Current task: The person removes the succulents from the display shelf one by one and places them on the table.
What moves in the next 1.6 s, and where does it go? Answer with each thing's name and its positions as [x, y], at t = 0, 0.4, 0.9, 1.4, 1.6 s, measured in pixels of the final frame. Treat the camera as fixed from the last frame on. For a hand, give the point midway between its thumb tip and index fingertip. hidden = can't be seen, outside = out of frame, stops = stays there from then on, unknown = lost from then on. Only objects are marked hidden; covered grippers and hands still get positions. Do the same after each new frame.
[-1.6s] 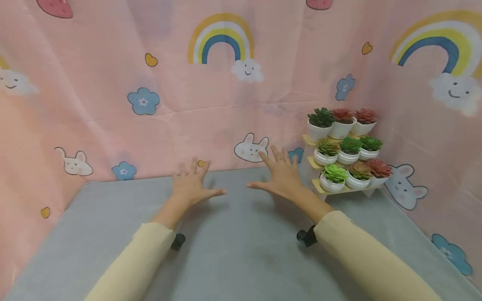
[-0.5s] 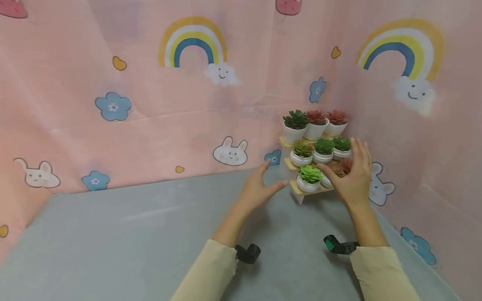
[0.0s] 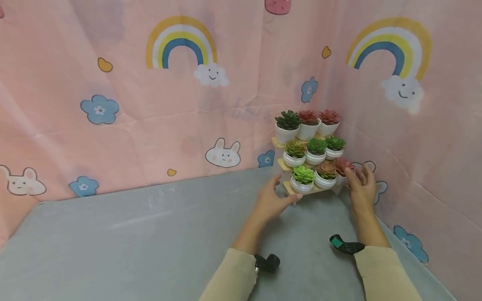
lime green succulent in round white pot: [303, 180] [302, 180] [297, 182] [295, 184] [289, 185]
brownish succulent in round white pot: [325, 175] [325, 176] [321, 178] [320, 182] [314, 183]
pink succulent in square white pot: [343, 170] [344, 170] [341, 175] [341, 180] [336, 180]
left hand: [296, 182] [298, 188] [295, 188] [295, 189] [291, 191]
right hand: [361, 165] [347, 172] [336, 182] [331, 183] [326, 183]

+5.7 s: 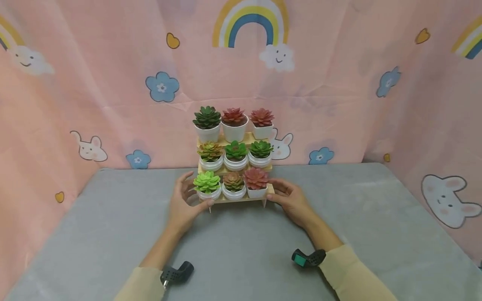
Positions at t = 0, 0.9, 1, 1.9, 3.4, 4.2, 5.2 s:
lime green succulent in round white pot: [207, 186] [208, 186] [207, 185] [170, 146] [184, 171] stops
left hand: [211, 185] [220, 186] [220, 185] [183, 144] [196, 165] [202, 147] [243, 185]

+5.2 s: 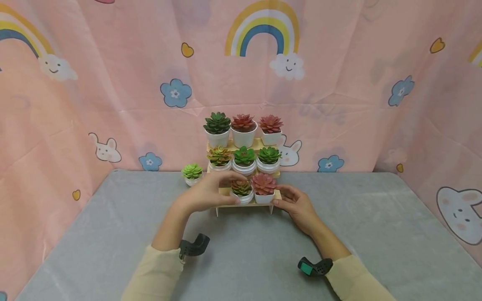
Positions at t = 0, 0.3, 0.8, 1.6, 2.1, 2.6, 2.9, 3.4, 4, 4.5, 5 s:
brownish succulent in round white pot: [242, 191] [242, 192] [243, 193] [238, 197] [240, 198] [236, 190] [223, 179] [204, 170] [197, 173] stops
left hand: [250, 190] [252, 191] [253, 192] [249, 195] [251, 198] [247, 191] [234, 179] [214, 169] [210, 171] stops

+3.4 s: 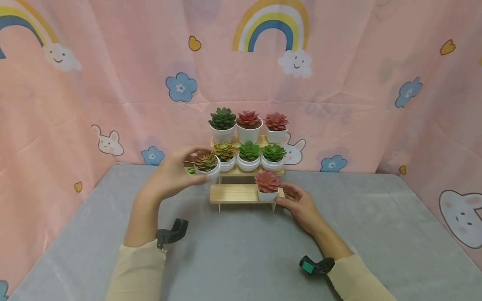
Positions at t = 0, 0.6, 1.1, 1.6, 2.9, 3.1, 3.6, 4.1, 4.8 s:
brownish succulent in round white pot: [207, 166] [201, 168] [199, 167] [199, 166] [200, 165] [200, 164] [200, 163] [198, 164] [184, 161]
left hand: [218, 165] [214, 167] [212, 165] [212, 165] [214, 163] [213, 163] [211, 161] [210, 163] [192, 158]

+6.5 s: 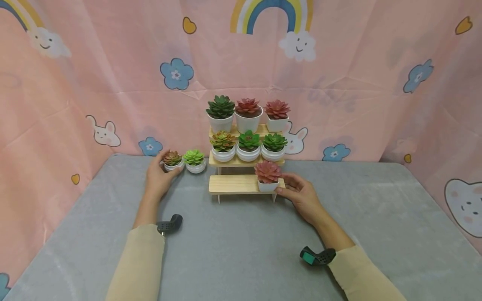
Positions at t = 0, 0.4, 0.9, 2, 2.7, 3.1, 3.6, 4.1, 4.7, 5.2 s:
pink succulent in square white pot: [267, 176] [267, 176] [267, 176] [268, 177] [268, 178] [267, 178] [268, 182] [270, 183] [253, 175] [234, 162]
left hand: [183, 158] [183, 140] [231, 142] [280, 181] [280, 181] [278, 181] [280, 183] [280, 184] [265, 175] [246, 163]

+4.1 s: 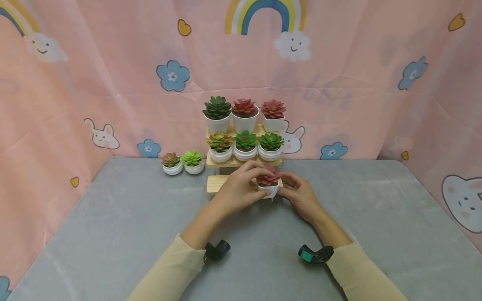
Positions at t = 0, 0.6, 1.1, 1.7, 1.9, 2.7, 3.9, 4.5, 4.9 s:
pink succulent in square white pot: [267, 182] [251, 175] [232, 162] [233, 164] [225, 160] [171, 142] [146, 158] [151, 165] [151, 165]
left hand: [278, 183] [263, 174] [243, 162] [243, 163] [235, 158] [182, 141] [156, 152] [161, 159] [162, 159]

